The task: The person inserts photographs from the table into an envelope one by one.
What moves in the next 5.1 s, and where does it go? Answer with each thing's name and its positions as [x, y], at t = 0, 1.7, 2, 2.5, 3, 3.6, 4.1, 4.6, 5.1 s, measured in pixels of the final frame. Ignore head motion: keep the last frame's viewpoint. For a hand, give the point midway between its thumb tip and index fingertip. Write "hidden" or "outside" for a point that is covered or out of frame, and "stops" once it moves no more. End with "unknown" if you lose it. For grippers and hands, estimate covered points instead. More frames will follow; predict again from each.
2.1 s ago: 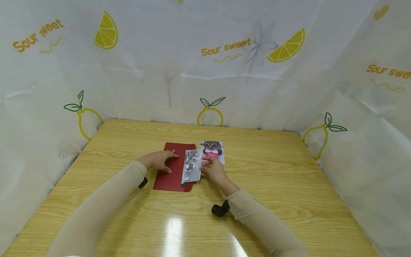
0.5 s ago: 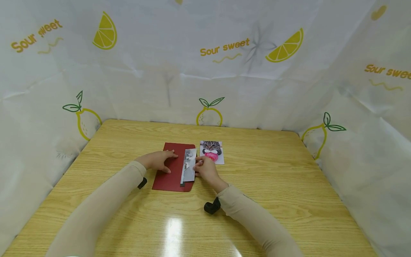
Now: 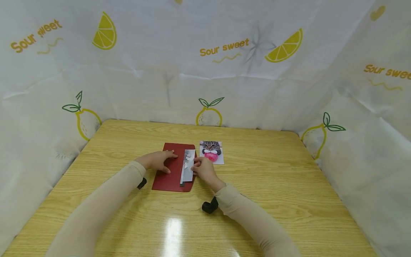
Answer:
right hand: [196, 165] [191, 165] [191, 164] [191, 164] [191, 164] [190, 164] [191, 165] [194, 162] [206, 151]

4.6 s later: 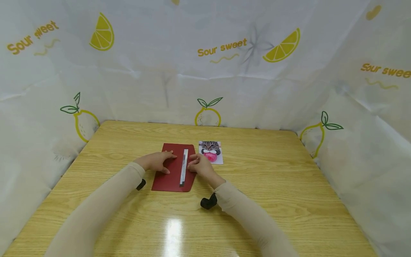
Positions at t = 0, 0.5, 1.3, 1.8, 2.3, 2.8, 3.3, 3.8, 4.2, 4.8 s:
photograph of cat with pink object: [211, 152] [211, 152] [211, 152] [210, 152] [210, 152] [209, 152] [212, 152] [216, 151] [209, 149] [201, 159]
right hand: [193, 163] [205, 151] [227, 150] [225, 155] [224, 155] [223, 159] [228, 156] [231, 151] [224, 152] [214, 162]

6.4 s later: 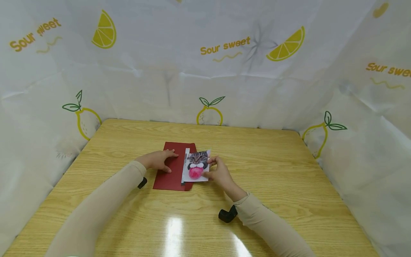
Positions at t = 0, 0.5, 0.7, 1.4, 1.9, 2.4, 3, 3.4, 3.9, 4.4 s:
photograph of cat with pink object: [196, 166] [195, 167] [194, 168] [193, 168] [193, 168] [191, 168] [190, 167] stops
right hand: [210, 170] [208, 171] [207, 171] [208, 167] [207, 166] [204, 164] [200, 164] [200, 166] [197, 166] [195, 166]

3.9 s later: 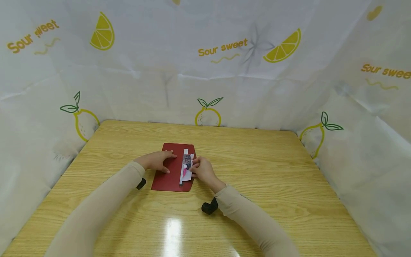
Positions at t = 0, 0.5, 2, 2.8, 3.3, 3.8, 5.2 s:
right hand: [195, 167] [193, 167] [190, 167] [189, 167] [189, 167] [189, 167] [213, 159]

